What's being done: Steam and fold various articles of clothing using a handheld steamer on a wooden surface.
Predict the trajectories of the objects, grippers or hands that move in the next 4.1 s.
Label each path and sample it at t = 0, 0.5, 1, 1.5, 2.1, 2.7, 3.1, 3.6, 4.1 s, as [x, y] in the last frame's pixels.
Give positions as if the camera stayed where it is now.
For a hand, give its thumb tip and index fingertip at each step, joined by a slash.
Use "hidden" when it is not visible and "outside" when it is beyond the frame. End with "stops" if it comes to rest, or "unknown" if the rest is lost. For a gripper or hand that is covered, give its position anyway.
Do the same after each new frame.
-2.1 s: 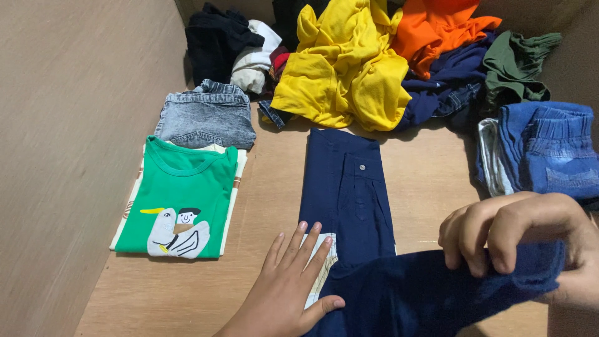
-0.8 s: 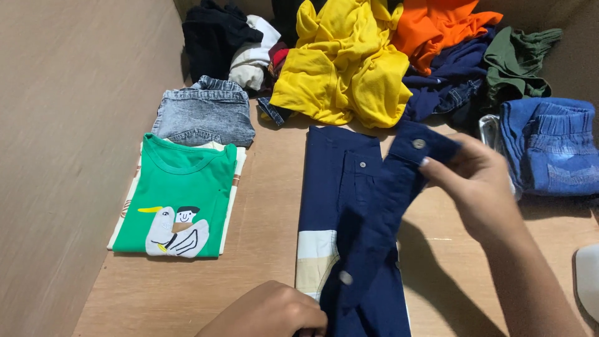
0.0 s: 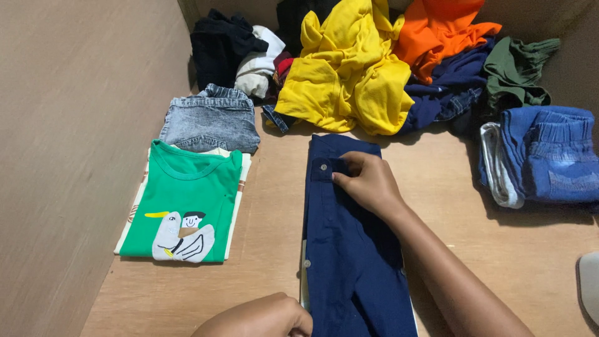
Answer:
left hand: outside [294, 293]/[289, 293] [297, 320]/[328, 288] outside/[332, 306] [304, 256]/[311, 269] [326, 242]/[322, 243] [320, 229]/[308, 188] [343, 256]/[329, 209] [359, 281]/[350, 230]
right hand: [333, 176]/[343, 157] [376, 186]/[370, 172] outside/[357, 286] outside/[350, 286] [404, 256]/[391, 261] [400, 257]/[398, 273] [401, 236]/[402, 224] [383, 249]/[399, 208] [359, 262]/[363, 216]

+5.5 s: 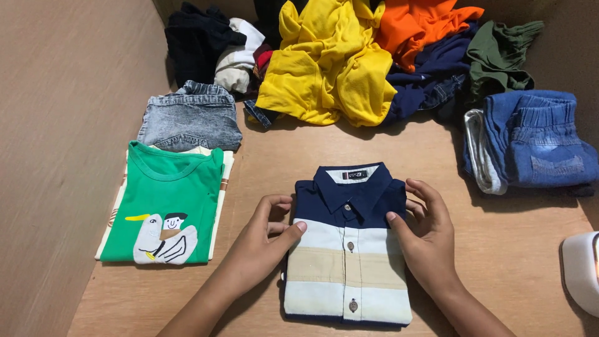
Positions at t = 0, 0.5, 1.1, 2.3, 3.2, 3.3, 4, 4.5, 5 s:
navy button-up shirt with white and beige stripes: [348, 247] [350, 249] [348, 249] [315, 233] [109, 157] [108, 160] [163, 195] [161, 199] [155, 198]
left hand: [304, 224]/[292, 203] [308, 231]/[280, 190] [313, 238]/[286, 189] [292, 220]/[275, 185] [72, 145]/[74, 107] [71, 147]/[75, 114] [120, 164]/[104, 125] [127, 174]/[115, 142] [181, 175]/[166, 152]
right hand: [390, 218]/[405, 182] [394, 223]/[423, 184] [384, 224]/[390, 185] [402, 216]/[405, 189] [391, 210]/[397, 186] [392, 211]/[397, 187] [388, 216]/[390, 194] stops

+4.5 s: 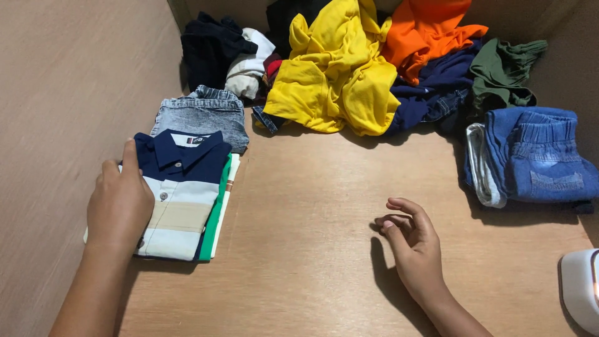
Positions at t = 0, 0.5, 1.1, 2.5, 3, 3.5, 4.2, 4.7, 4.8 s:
yellow t-shirt: [333, 75] [333, 75] [333, 75] [333, 75] [346, 67] [349, 131] [358, 194] [348, 257] [344, 260]
left hand: [139, 173]/[129, 142] [190, 175]/[176, 153] [181, 160]/[159, 143] [270, 164]/[264, 139] [333, 148]/[339, 131] [361, 247]/[377, 233] [306, 238]/[322, 223] [300, 248]/[308, 250] [315, 233]/[314, 220]
right hand: [387, 224]/[389, 203] [388, 224]/[390, 202] [387, 224]/[388, 203] [385, 225]/[386, 204] [383, 224]/[385, 205] [369, 239]/[377, 208] [416, 239]/[413, 211] [385, 316]/[377, 302] [386, 280]/[385, 266]

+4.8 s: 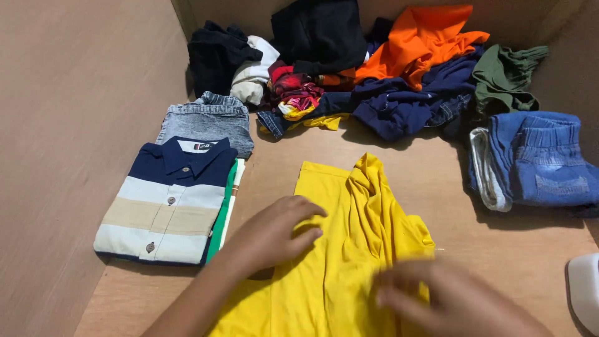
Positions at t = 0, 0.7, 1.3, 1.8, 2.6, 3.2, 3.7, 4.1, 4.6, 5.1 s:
yellow t-shirt: [346, 262] [356, 262] [356, 259] [356, 258] [365, 262] [358, 250] [360, 261] [367, 251] [366, 244] [368, 252]
left hand: [317, 236]/[316, 223] [314, 222]/[317, 192] outside outside [361, 242]/[368, 212] outside/[372, 322] [354, 305]/[361, 283] [317, 183]/[318, 161] [342, 231]/[345, 209] outside
right hand: [388, 283]/[387, 269] [434, 254]/[435, 242] [439, 217]/[422, 183] [479, 297]/[468, 265] outside/[430, 307] outside/[506, 325] [470, 291]/[451, 254] [402, 185]/[407, 160] [411, 172]/[411, 151] [407, 175]/[410, 152]

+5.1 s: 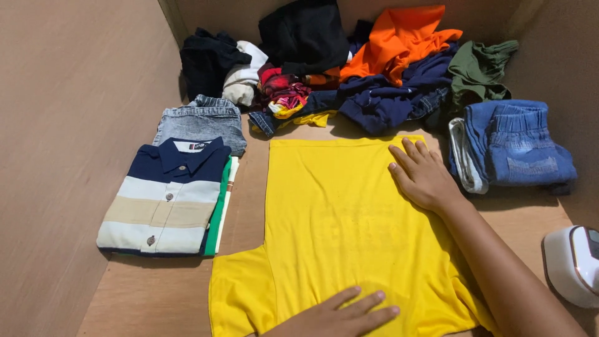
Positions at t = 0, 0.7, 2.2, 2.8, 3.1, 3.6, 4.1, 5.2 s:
white handheld steamer: [574, 265] [574, 265] [574, 265] [574, 265] [574, 265] [574, 265] hidden outside
left hand: outside/[395, 322] [235, 278]/[220, 261] outside/[340, 315] [301, 324]/[319, 299] [317, 326]/[334, 305] outside/[429, 323] outside/[427, 324] [519, 322]/[535, 299]
right hand: [393, 166]/[395, 144] [303, 210]/[300, 178] [351, 175]/[356, 147] [424, 245]/[417, 209] [493, 325]/[473, 275] [501, 330]/[493, 282] unknown

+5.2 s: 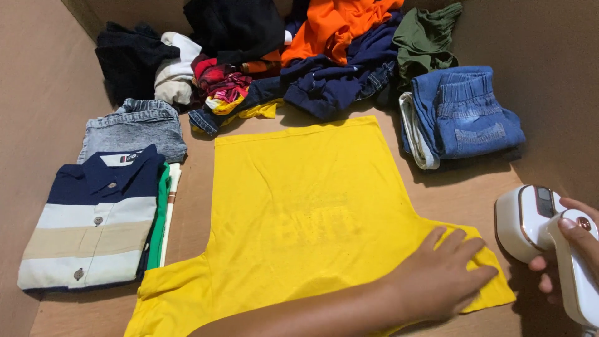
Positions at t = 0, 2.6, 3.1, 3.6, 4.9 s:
yellow t-shirt: [311, 229] [299, 240] [299, 240] [299, 240] hidden
white handheld steamer: [552, 236] [329, 179] [230, 195] [251, 182] hidden
right hand: [564, 221]/[568, 208] [356, 139]/[338, 144] [250, 158]/[247, 170] [269, 147]/[271, 172] unknown

